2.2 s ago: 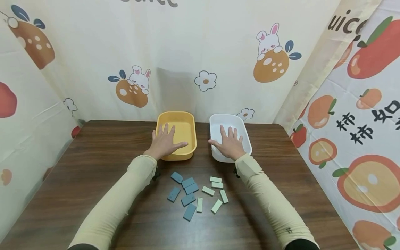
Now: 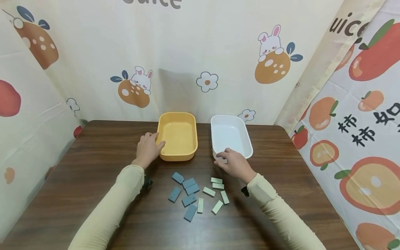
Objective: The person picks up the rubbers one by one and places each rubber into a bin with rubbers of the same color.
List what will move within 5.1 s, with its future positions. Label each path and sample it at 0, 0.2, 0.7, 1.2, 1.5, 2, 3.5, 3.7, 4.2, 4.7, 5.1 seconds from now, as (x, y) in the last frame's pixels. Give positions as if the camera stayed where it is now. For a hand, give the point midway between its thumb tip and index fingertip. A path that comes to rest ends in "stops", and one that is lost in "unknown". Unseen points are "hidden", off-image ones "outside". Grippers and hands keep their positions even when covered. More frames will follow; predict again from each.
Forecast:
pale green rubber: (216, 180) (216, 180) (216, 180) (215, 181) (214, 181) (214, 180) (223, 155) (225, 152) (227, 149) (227, 150) (228, 152)
right hand: (215, 160) (214, 166) (213, 177) (211, 181) (212, 182) (211, 182) (220, 156) (222, 153) (225, 148) stops

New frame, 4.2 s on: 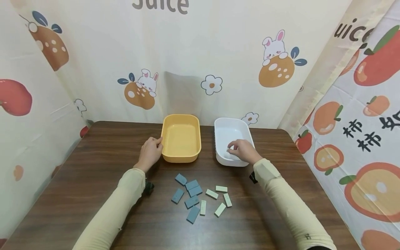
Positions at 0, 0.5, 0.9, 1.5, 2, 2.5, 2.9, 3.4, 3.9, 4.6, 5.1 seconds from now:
left hand: (160, 141) (160, 140) (160, 140) (160, 141) (160, 141) (160, 141) (160, 140) (160, 140) (160, 141) (163, 143) (173, 148)
right hand: (228, 151) (229, 152) (230, 152) (229, 153) (229, 149) (230, 145) (239, 142) (252, 143) (258, 148) stops

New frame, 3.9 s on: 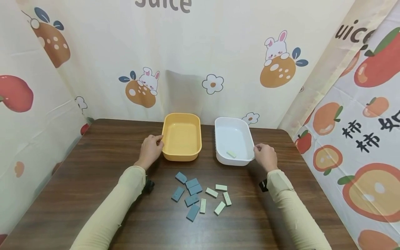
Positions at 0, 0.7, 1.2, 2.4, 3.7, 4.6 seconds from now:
blue rubber: (181, 177) (181, 177) (181, 177) (181, 177) (181, 177) (182, 167)
left hand: (161, 139) (164, 141) (174, 147) (186, 173) (182, 180) (184, 169)

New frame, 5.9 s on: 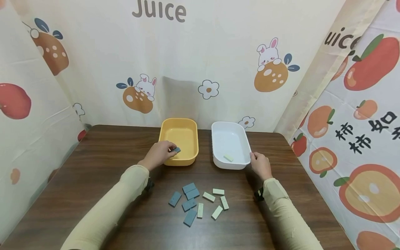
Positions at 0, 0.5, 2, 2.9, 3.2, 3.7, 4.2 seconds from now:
left hand: (177, 152) (176, 154) (176, 149) (166, 147) (160, 146) stops

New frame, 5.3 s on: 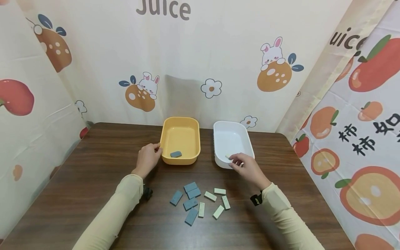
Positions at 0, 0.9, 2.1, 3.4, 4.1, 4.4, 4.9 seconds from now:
pale green rubber: (220, 191) (220, 191) (218, 187) (226, 161) (235, 151) (235, 152) (234, 155)
right hand: (230, 163) (216, 188) (217, 188) (224, 162) (233, 151) stops

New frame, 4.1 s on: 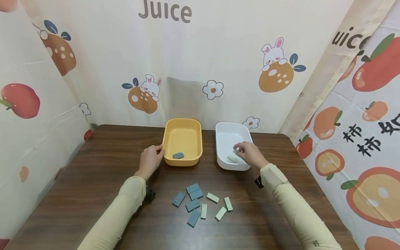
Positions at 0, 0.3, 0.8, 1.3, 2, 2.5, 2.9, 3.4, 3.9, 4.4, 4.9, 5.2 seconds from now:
left hand: (162, 148) (162, 148) (162, 148) (162, 148) (162, 148) (162, 148) (162, 148) (162, 148) (162, 149) (166, 154) (174, 163) (178, 170)
right hand: (236, 152) (237, 153) (235, 155) (235, 151) (244, 148) (253, 149) (257, 153) (258, 157) stops

